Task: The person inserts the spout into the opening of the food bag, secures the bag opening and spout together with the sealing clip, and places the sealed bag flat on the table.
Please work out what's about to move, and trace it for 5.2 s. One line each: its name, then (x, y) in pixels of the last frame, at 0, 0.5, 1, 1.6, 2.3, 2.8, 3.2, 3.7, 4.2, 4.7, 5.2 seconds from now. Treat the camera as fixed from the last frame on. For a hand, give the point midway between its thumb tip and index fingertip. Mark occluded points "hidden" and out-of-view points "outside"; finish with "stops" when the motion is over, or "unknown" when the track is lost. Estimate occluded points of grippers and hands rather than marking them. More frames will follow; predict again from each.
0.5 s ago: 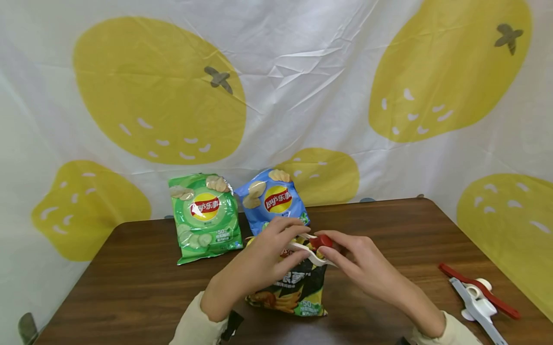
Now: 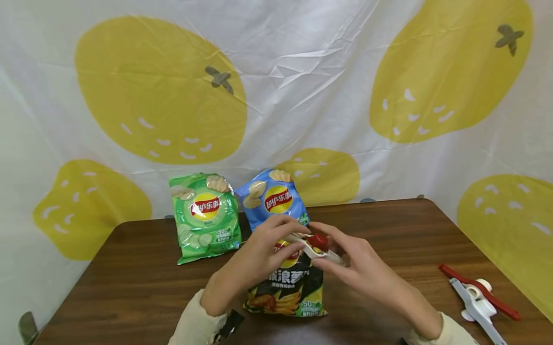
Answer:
black Lay's chip bag: (288, 280) (288, 280) (295, 285) (295, 284) (290, 279) (290, 285) (294, 287) (297, 287) (327, 286) (342, 274) (357, 248)
white sealing clip: (313, 253) (312, 252) (315, 249) (315, 251) (317, 246) (324, 252) (330, 256) (335, 252) (357, 251) (368, 237) (375, 210)
spout with red cap: (319, 241) (319, 244) (330, 250) (329, 253) (331, 248) (332, 245) (336, 246) (339, 241) (362, 241) (373, 229) (379, 203)
left hand: (308, 238) (306, 234) (314, 239) (312, 240) (304, 233) (295, 252) (296, 251) (282, 243) (302, 269) (322, 265) (337, 243)
right hand: (313, 240) (312, 246) (312, 245) (312, 250) (311, 244) (316, 240) (332, 274) (326, 280) (346, 280) (358, 266) (369, 237)

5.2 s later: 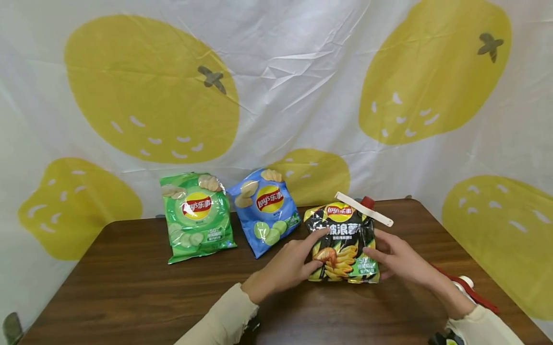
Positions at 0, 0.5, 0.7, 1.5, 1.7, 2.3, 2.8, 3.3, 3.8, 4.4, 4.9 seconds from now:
black Lay's chip bag: (342, 243) (352, 237) stops
white sealing clip: (364, 210) (372, 207) (368, 208) (354, 205) (364, 207) stops
blue Lay's chip bag: (265, 208) (265, 208) (265, 208) (265, 208) (265, 208) (265, 208) (264, 208) (265, 212) (266, 210) (275, 210) (283, 237)
left hand: (327, 242) (337, 233) (337, 232) (302, 237) (282, 233) (252, 229) (254, 232) (250, 230) (251, 229) (257, 229) (262, 256)
right hand: (358, 236) (370, 227) (370, 226) (350, 212) (333, 213) (300, 211) (293, 215) (292, 224) (292, 222) (302, 225) (310, 252)

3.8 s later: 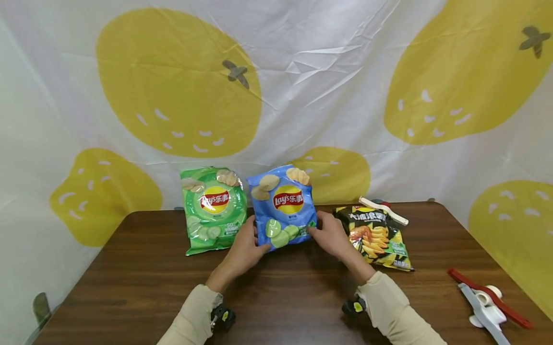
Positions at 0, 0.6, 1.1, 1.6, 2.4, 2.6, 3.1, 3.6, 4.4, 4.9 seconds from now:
blue Lay's chip bag: (283, 207) (294, 208) (302, 236) (303, 270) (307, 275) (303, 268) stops
grey sealing clip: (483, 314) (483, 314) (483, 314) (483, 314) (483, 314) (483, 314) (483, 314) (483, 314) (475, 316) (434, 318)
spout with white cap: (494, 314) (494, 314) (494, 314) (494, 314) (494, 314) (494, 314) (494, 314) (494, 314) (484, 316) (437, 312)
left hand: (267, 225) (274, 226) (278, 253) (278, 286) (276, 280) (276, 279) (313, 286) (350, 296) (403, 313) (397, 292)
right hand: (309, 221) (320, 224) (328, 252) (328, 286) (356, 291) (377, 286) (433, 270) (472, 289) (454, 306) (412, 304)

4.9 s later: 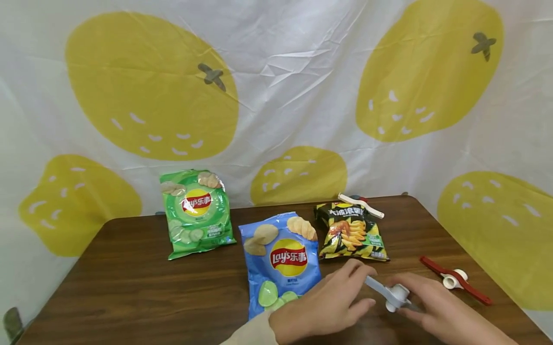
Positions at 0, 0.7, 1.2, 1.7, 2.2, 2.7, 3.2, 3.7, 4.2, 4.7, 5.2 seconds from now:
grey sealing clip: (390, 296) (328, 273) (305, 261) (303, 282) (305, 293) (313, 329) (305, 323) (301, 319) (306, 317) stops
spout with white cap: (398, 293) (329, 271) (307, 256) (309, 275) (313, 285) (315, 319) (307, 315) (307, 309) (308, 299) (311, 264) (315, 217)
left hand: (373, 280) (320, 262) (303, 255) (299, 277) (301, 291) (299, 319) (292, 320) (285, 308) (280, 306) (278, 263) (284, 202)
right hand: (387, 291) (333, 268) (309, 257) (305, 278) (308, 291) (316, 305) (307, 313) (307, 304) (310, 291) (313, 255) (320, 210)

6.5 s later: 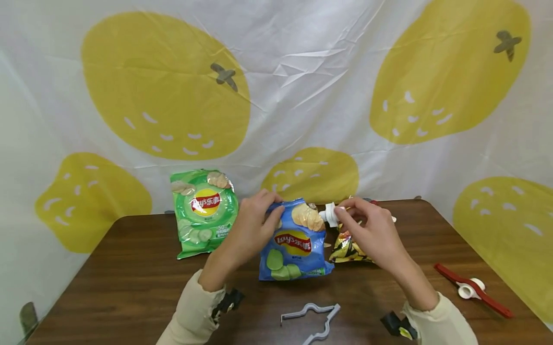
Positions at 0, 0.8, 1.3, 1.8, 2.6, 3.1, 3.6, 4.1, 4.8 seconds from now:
blue Lay's chip bag: (292, 242) (283, 263) (279, 261) (280, 260) (283, 260) (282, 262) (286, 263) (292, 258) (288, 269)
spout with white cap: (329, 215) (308, 234) (307, 236) (306, 233) (309, 230) (309, 233) (310, 230) (317, 226) (314, 232)
left hand: (288, 205) (300, 237) (297, 233) (291, 228) (292, 224) (293, 215) (291, 209) (307, 227) (309, 233)
right hand: (335, 209) (309, 228) (306, 231) (304, 228) (308, 222) (302, 229) (304, 226) (310, 222) (309, 221)

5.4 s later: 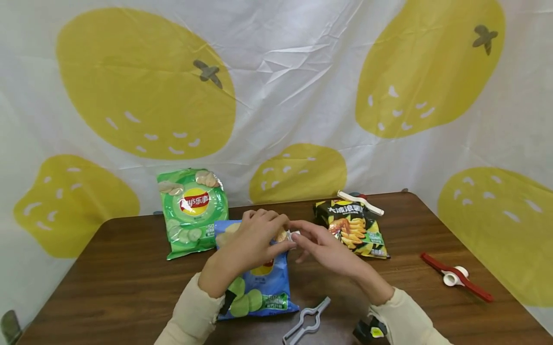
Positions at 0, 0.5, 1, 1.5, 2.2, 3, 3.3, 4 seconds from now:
blue Lay's chip bag: (259, 271) (257, 266) (269, 261) (272, 262) (271, 263) (271, 259) stops
spout with white cap: (293, 238) (288, 238) (295, 227) (298, 229) (295, 225) (296, 221) stops
left hand: (294, 231) (277, 221) (285, 215) (286, 215) (287, 215) (281, 210) stops
right hand: (290, 226) (288, 227) (294, 219) stops

